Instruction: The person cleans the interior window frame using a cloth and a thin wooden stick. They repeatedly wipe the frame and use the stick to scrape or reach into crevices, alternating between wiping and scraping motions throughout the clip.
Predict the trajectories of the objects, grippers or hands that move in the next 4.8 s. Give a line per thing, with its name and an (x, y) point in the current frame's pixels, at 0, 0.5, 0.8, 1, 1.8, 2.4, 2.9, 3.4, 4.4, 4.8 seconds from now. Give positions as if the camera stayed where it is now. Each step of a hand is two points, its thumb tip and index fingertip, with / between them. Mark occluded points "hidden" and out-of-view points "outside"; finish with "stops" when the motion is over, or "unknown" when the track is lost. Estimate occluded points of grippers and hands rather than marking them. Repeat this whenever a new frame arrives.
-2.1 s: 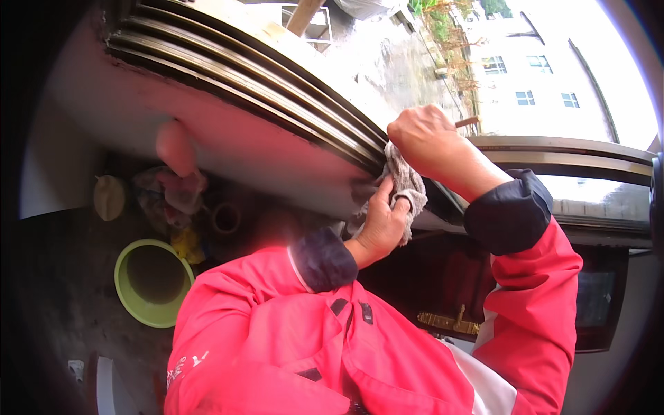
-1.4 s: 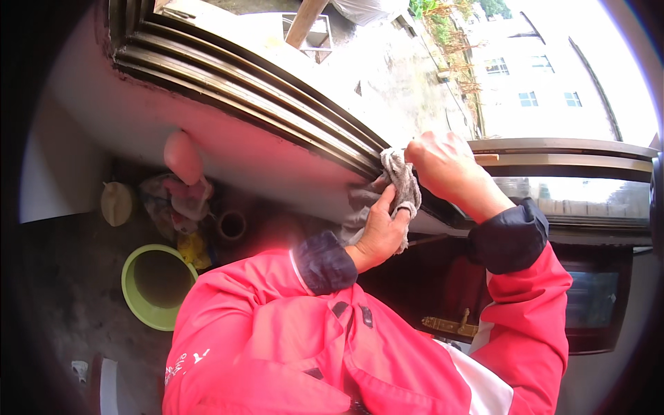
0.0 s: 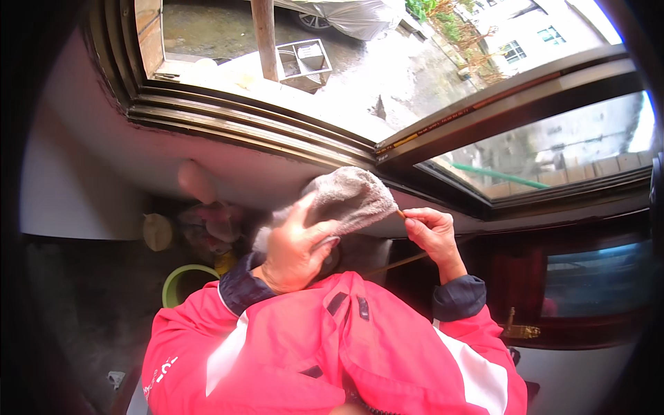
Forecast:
grey cleaning cloth: (348, 200) (344, 217) (349, 229) (355, 233) (356, 248) (334, 230) (411, 171) (406, 191) (380, 194) (357, 187)
thin wooden stick: (402, 214) (352, 223) (356, 227) (339, 232) (338, 240) (383, 189) (426, 141) (420, 145) (390, 171) (366, 161)
left hand: (332, 243)/(338, 225) (332, 195)/(338, 178) (326, 195)/(339, 179) (335, 208)/(350, 194) (337, 234)/(362, 214) (350, 252)/(319, 173) (415, 165)/(427, 168) (408, 172)/(416, 171) (380, 189)/(388, 182) (365, 188)/(368, 180)
right hand: (406, 222)/(403, 213) (369, 231)/(363, 224) (374, 236)/(369, 231) (359, 240)/(355, 235) (355, 249)/(345, 240) (365, 236)/(359, 235) (443, 145)/(436, 139) (403, 149)/(403, 151) (401, 177)/(395, 173) (383, 168)/(374, 161)

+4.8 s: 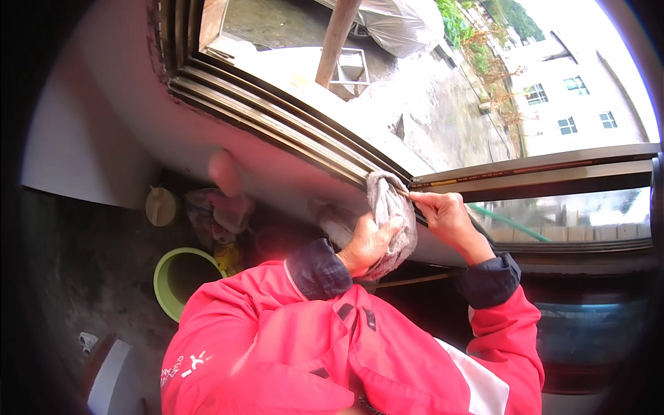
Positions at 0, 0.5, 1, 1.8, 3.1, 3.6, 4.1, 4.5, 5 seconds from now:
grey cleaning cloth: (392, 216) (315, 173) (221, 128) (373, 217) (372, 219) (300, 172) (254, 188) (198, 249) (184, 262)
thin wooden stick: (405, 193) (329, 135) (360, 157) (402, 189) (388, 172) (308, 122) (336, 146) (227, 85) (239, 85)
left hand: (400, 219)/(403, 211) (322, 180)/(310, 159) (208, 114)/(205, 98) (371, 230)/(367, 209) (371, 237)/(362, 202) (303, 192)/(287, 161) (235, 204)/(230, 176) (186, 271)/(172, 238) (172, 283)/(156, 255)
right hand: (419, 203)/(411, 194) (344, 144)/(334, 134) (241, 91)/(232, 83) (420, 206)/(409, 192) (409, 178)/(395, 172) (328, 123)/(312, 120) (369, 147)/(354, 145) (247, 96)/(243, 87) (264, 87)/(266, 85)

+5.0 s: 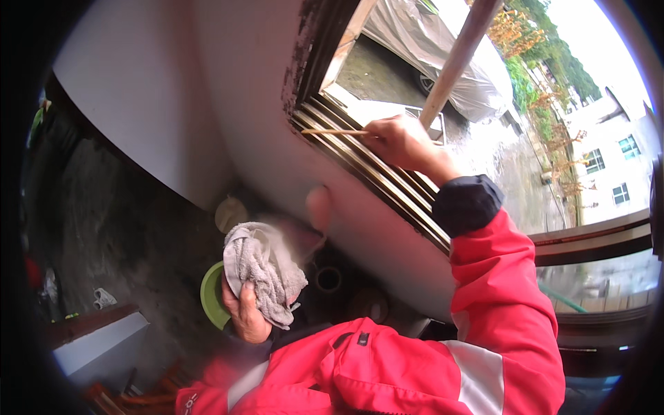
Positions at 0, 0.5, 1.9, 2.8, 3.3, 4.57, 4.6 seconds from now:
grey cleaning cloth: (264, 270) (292, 253) (412, 266) (381, 267) (368, 293) (462, 290) (461, 290)
thin wooden stick: (348, 132) (457, 155) (436, 232) (411, 240) (388, 292) hidden hidden
left hand: (246, 284)/(236, 256) (267, 259)/(265, 225) (408, 271)/(413, 259) (380, 271)/(381, 264) (364, 310)/(363, 274) (457, 303)/(453, 271) (455, 302)/(451, 270)
right hand: (369, 139)/(370, 138) (464, 175)/(462, 159) (440, 249)/(439, 232) (406, 269)/(405, 252) (401, 304)/(391, 294) (478, 292)/(477, 285) (477, 290)/(475, 282)

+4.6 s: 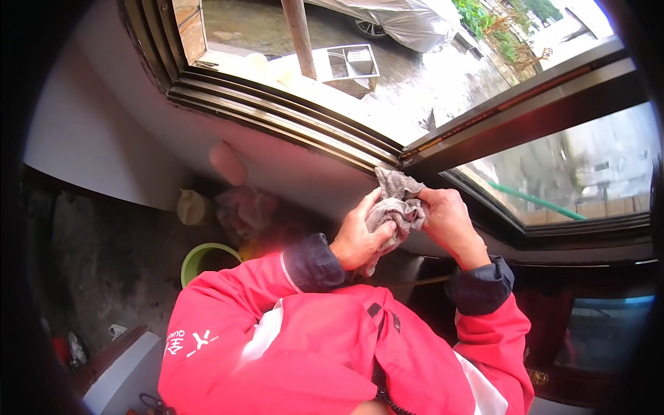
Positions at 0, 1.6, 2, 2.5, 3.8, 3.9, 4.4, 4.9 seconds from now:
grey cleaning cloth: (397, 210) (232, 132) (202, 122) (198, 107) (198, 115) (192, 109) (202, 121) (201, 115)
left hand: (391, 225)/(381, 190) (228, 139)/(218, 118) (206, 117)/(207, 111) (196, 115)/(196, 104) (189, 113)/(192, 100) (187, 115)/(188, 102) (194, 119)/(197, 107) (197, 120)/(197, 105)
right hand: (417, 206)/(414, 197) (247, 120)/(241, 110) (207, 107)/(209, 103) (216, 99)/(207, 88) (199, 99)/(204, 99) (206, 94)/(200, 88) (199, 99)/(206, 95) (208, 101)/(207, 96)

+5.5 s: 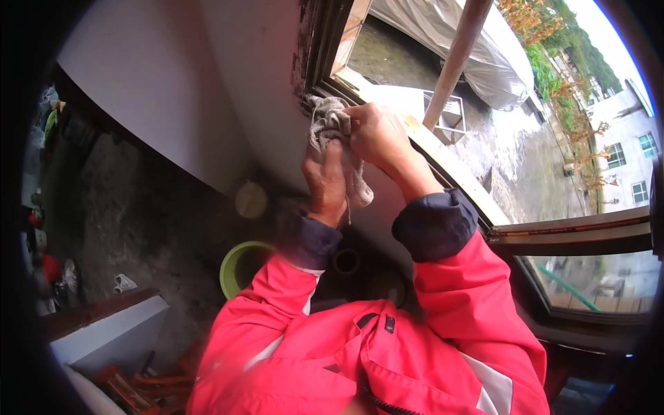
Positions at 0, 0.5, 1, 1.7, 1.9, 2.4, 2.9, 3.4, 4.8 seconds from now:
grey cleaning cloth: (334, 133) (357, 136) (373, 197) (297, 197) (271, 215) (261, 233) (265, 241) (263, 247) (256, 251)
thin wooden stick: hidden hidden (436, 183) (408, 149) (404, 138) (379, 102) (390, 94) (388, 83) (368, 72)
left hand: (336, 142)/(336, 126) (351, 154)/(333, 122) (343, 217)/(362, 183) (268, 171)/(301, 160) (239, 189)/(268, 178) (226, 211)/(263, 200) (235, 214)/(273, 204) (231, 226)/(264, 213) (221, 239)/(246, 223)
right hand: (351, 128)/(343, 120) (370, 134)/(366, 112) (443, 193)/(434, 172) (434, 173)/(413, 151) (408, 131)/(387, 122) (376, 117)/(368, 97) (395, 97)/(386, 84) (358, 72)/(352, 80) (335, 82)/(346, 92)

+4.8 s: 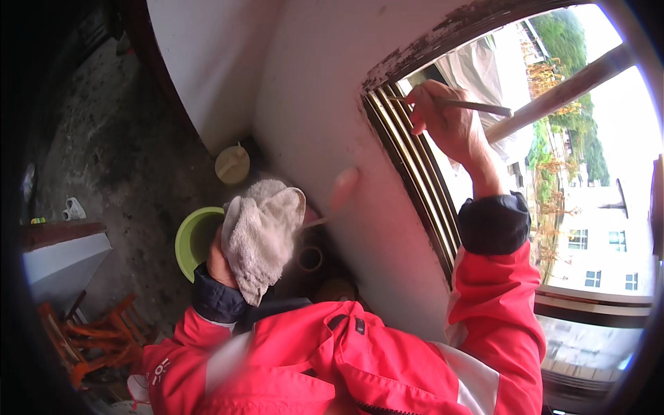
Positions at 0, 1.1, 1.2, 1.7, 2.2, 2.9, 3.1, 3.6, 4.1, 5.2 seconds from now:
grey cleaning cloth: (262, 236) (274, 241) (280, 242) (286, 249) (263, 259) (260, 251) (256, 256) (253, 263) (258, 261) (265, 260)
thin wooden stick: (448, 103) (448, 113) (452, 121) (378, 212) (350, 215) (355, 208) (350, 210) (345, 214) (354, 218) (355, 213)
left hand: (222, 208)/(259, 199) (240, 206)/(277, 204) (249, 207)/(286, 205) (294, 229)/(301, 226) (264, 233)/(270, 230) (243, 219)/(254, 219) (244, 223)/(257, 225) (254, 239)/(257, 231) (274, 244)/(271, 235) (268, 222)/(270, 230)
right hand: (415, 95)/(417, 108) (416, 95)/(411, 113) (427, 100)/(417, 117) (382, 207)/(372, 175) (380, 110)/(376, 101) (478, 182)/(475, 168) (414, 138)/(412, 129) (397, 120)/(395, 118) (480, 181)/(482, 187) (485, 153)/(483, 154)

